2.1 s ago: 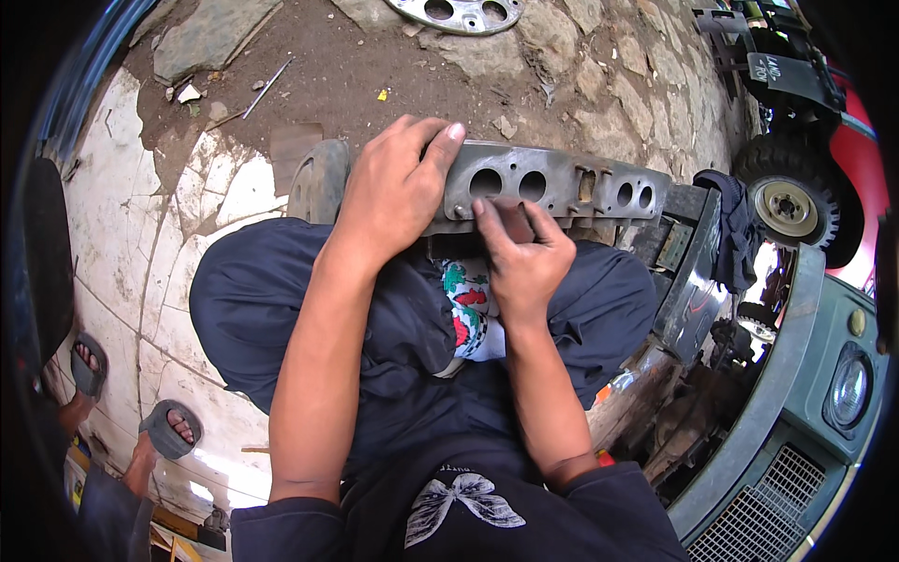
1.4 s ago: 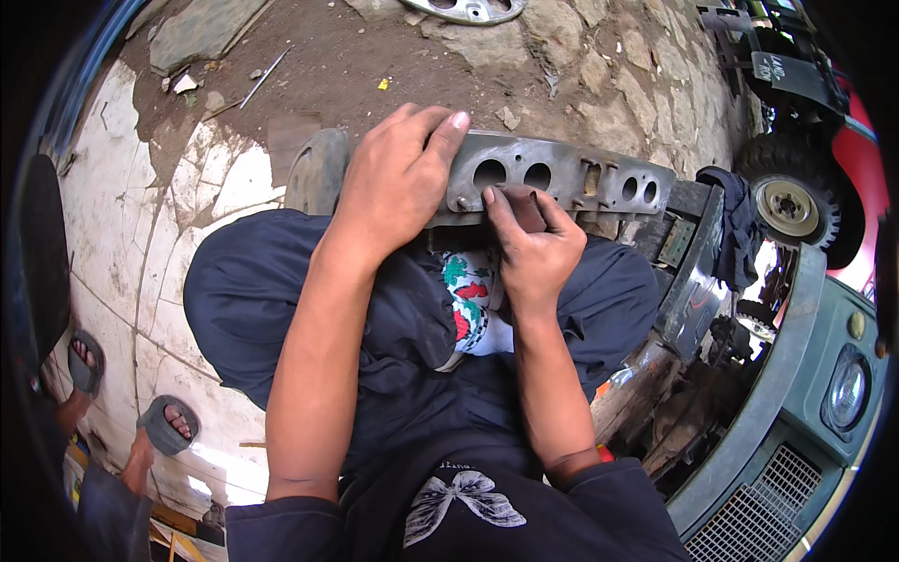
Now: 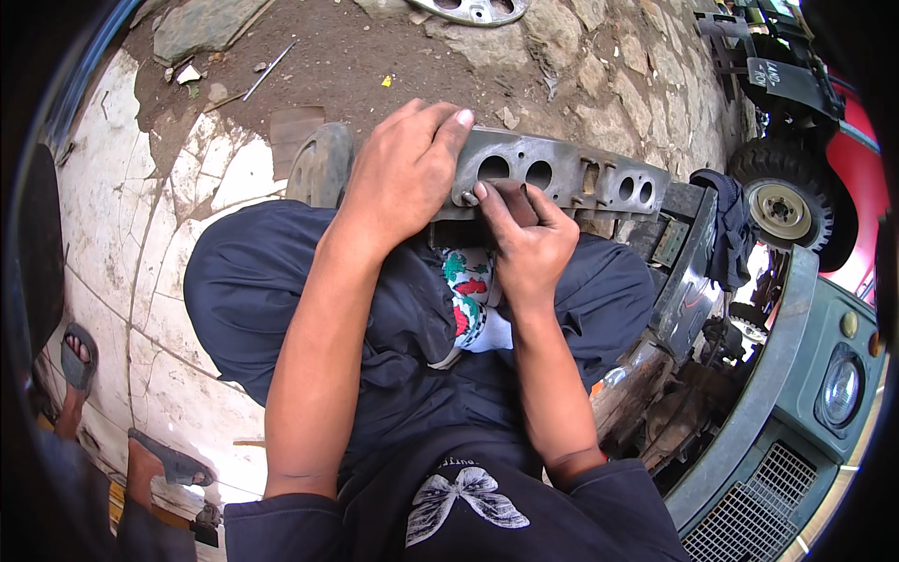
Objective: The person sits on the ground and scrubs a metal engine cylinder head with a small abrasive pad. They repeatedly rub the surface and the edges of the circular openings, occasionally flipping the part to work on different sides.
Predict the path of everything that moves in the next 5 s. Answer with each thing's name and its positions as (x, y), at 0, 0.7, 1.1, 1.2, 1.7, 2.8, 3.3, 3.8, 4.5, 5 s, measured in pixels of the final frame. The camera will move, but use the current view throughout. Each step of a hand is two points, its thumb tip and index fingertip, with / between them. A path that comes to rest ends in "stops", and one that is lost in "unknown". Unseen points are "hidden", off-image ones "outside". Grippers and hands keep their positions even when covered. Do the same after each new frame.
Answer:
brown folded sandpaper: (513, 202) (518, 200) (530, 240) (530, 245) (525, 209) (511, 205) (508, 186) (507, 190) (511, 203) (502, 186)
left hand: (458, 115)/(453, 121) (458, 115)/(453, 115) (476, 126)/(462, 114) (483, 130)/(466, 113) (505, 72)/(489, 61) (521, 61)/(502, 64) (488, 117)/(462, 131) (491, 125)/(459, 135) (489, 125)/(458, 136) (484, 121)/(457, 129)
right hand: (482, 192)/(494, 189) (489, 186)/(498, 182) (540, 210)/(530, 201) (532, 216)/(530, 201) (516, 195)/(521, 172) (491, 198)/(498, 186) (486, 182)/(499, 175) (483, 181)/(495, 173) (490, 193)/(504, 189) (485, 181)/(497, 176)

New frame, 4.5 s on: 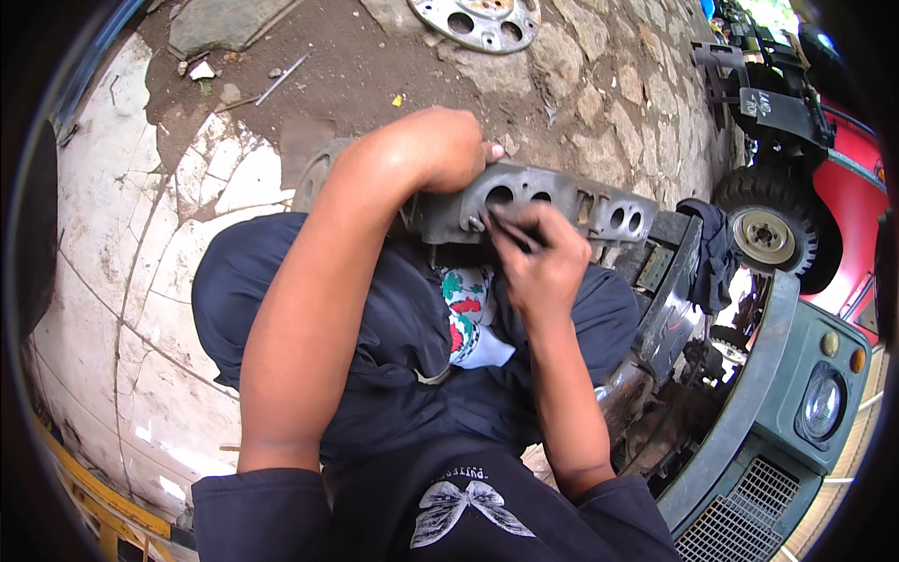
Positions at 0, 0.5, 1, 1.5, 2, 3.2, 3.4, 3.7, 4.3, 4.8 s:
brown folded sandpaper: (513, 230) (506, 214) (541, 264) (513, 246) (519, 248) (580, 191) (542, 208) (536, 195) (564, 200) (552, 239)
left hand: (497, 154)/(466, 162) (492, 150)/(465, 155) (507, 135)/(478, 138) (515, 113)/(482, 118) (515, 116)/(483, 122) (546, 213)/(537, 180) (525, 188)/(515, 166) (505, 174)/(493, 160) (469, 161)/(459, 146) (491, 252)/(506, 230)
right hand: (493, 219)/(507, 216) (490, 209)/(503, 204) (517, 245)/(528, 247) (490, 228)/(505, 221) (495, 227)/(508, 228) (530, 229)/(557, 195) (528, 258)/(558, 200) (547, 218)/(555, 190) (557, 220)/(583, 200) (580, 242)/(591, 203)

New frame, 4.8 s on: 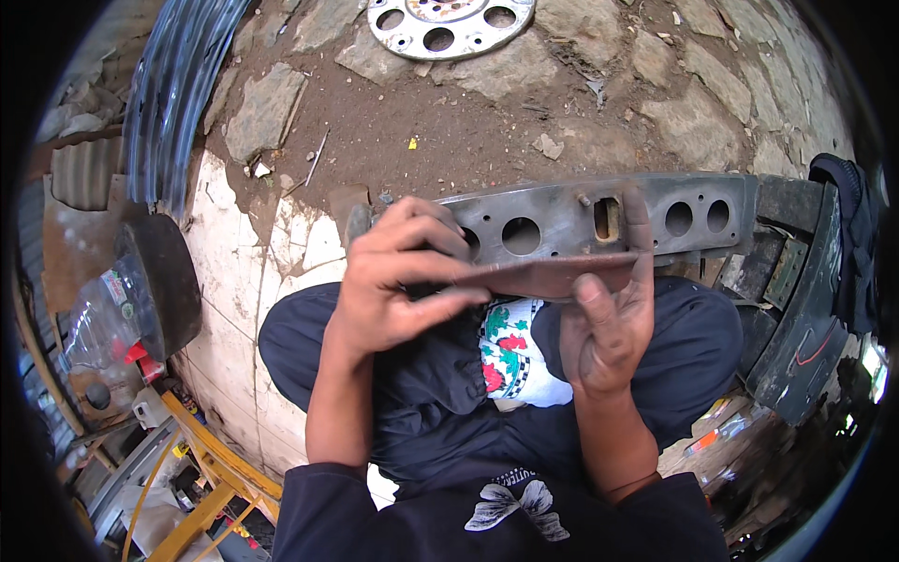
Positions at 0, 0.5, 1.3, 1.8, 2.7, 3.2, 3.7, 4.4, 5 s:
brown folded sandpaper: (545, 275) (624, 307) (524, 285) (518, 286) (518, 279) (592, 295) (534, 348) (484, 395) (386, 299)
left hand: (473, 299)/(478, 274) (374, 282)/(357, 252) (405, 251)/(387, 217) (403, 253)/(396, 219) (403, 250)/(394, 215) (398, 257)/(377, 219) (509, 352)/(498, 319) (460, 373)/(456, 351) (351, 300)/(359, 272)
right hand: (579, 276)/(610, 209) (644, 261)/(623, 238) (493, 271)/(521, 295) (489, 270)/(519, 294) (500, 266)/(531, 278) (559, 310)/(596, 275) (527, 347)/(541, 313) (496, 409)/(487, 401) (602, 427)/(616, 405)

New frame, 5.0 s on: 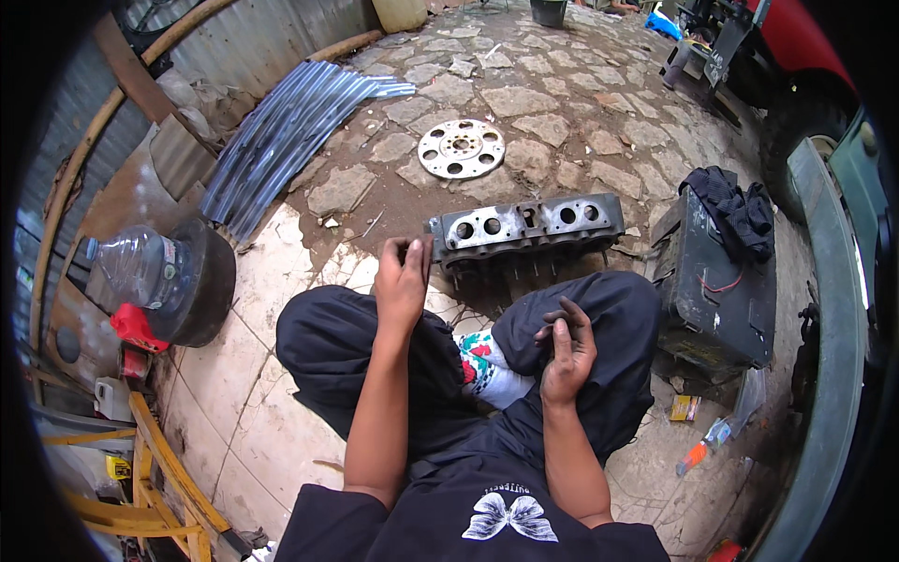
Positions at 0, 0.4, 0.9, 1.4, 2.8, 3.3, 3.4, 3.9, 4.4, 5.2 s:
brown folded sandpaper: (426, 257) (427, 235) (426, 253) (442, 251) (437, 253) (389, 233) (401, 235) (426, 234) (429, 236) (424, 255)
left hand: (413, 242)/(412, 247) (431, 238)/(423, 231) (440, 254)/(425, 250) (452, 255)/(426, 249) (451, 256)/(420, 253) (395, 225)/(390, 231) (408, 227)/(402, 230) (431, 230)/(424, 235) (431, 231)/(427, 235) (438, 260)/(420, 255)
right hand: (556, 320)/(559, 299) (556, 238)/(556, 222) (530, 183)/(534, 167) (524, 182)/(532, 164) (530, 176)/(537, 161) (537, 173)/(543, 163) (541, 175)/(545, 166) (548, 179)/(548, 177) (534, 181)/(541, 182) (520, 188)/(525, 188)

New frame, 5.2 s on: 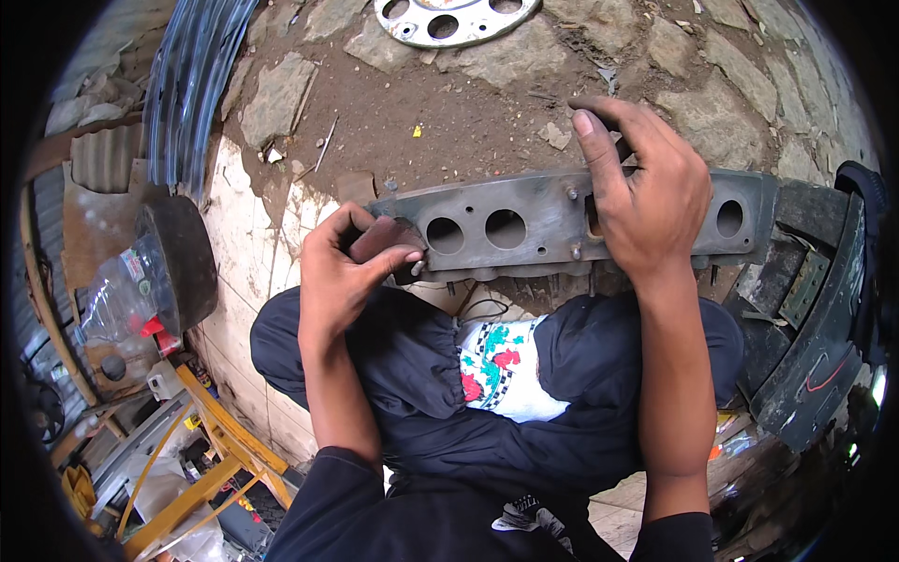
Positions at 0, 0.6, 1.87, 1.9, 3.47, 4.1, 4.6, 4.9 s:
brown folded sandpaper: (386, 242) (415, 221) (425, 207) (413, 215) (532, 353) (527, 372) (515, 358) (518, 357)
left hand: (412, 247)/(380, 240) (433, 234)/(383, 234) (432, 222)/(387, 218) (423, 222)/(380, 218) (522, 371)/(532, 320) (524, 355)/(534, 321) (514, 350)/(513, 301) (506, 353)/(513, 302)
right hand: (578, 118)/(591, 107) (584, 108)/(599, 96) (620, 93)/(618, 94) (622, 93)/(616, 96) (557, 337)/(554, 273) (568, 349)/(550, 331) (528, 345)/(553, 313) (540, 346)/(567, 308)

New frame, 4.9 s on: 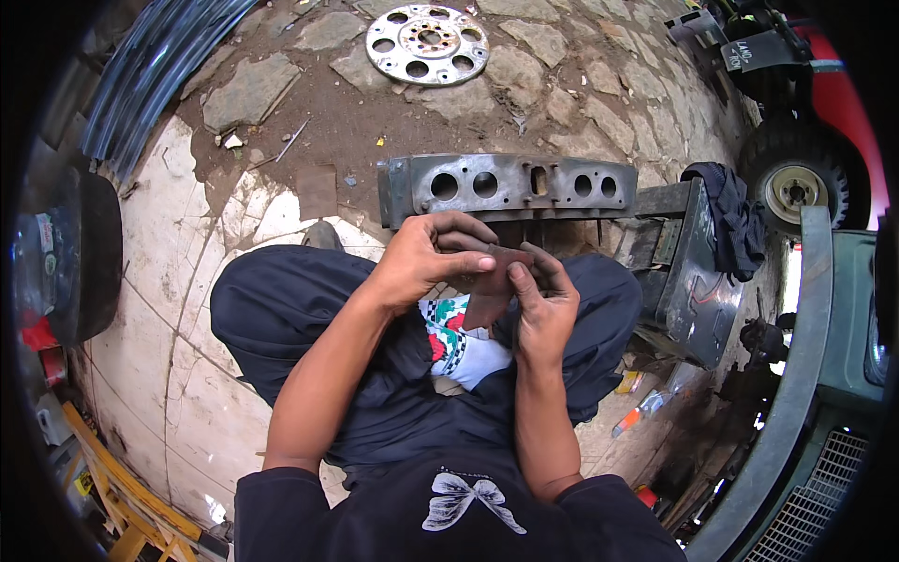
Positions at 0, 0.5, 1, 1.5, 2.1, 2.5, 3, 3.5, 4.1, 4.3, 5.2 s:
brown folded sandpaper: (493, 282) (513, 320) (485, 369) (506, 357) (514, 298) (513, 274) (493, 278) (504, 265) (459, 232) (465, 232) (476, 231)
left hand: (492, 269)/(486, 240) (494, 308)/(493, 284) (461, 368)/(465, 344) (496, 341)/(494, 321) (504, 279)/(505, 260) (499, 277)/(495, 253) (478, 257)/(477, 254) (482, 260)/(477, 247) (446, 154)/(429, 140) (447, 177)/(423, 160) (435, 203)/(433, 172)
right hand: (510, 268)/(520, 244) (534, 304)/(539, 277) (503, 365)/(522, 330) (517, 342)/(523, 326) (521, 311)/(507, 285) (508, 280)/(524, 252) (487, 284)/(496, 260) (486, 265)/(504, 242) (448, 227)/(454, 205) (452, 225)/(459, 205) (461, 224)/(472, 207)

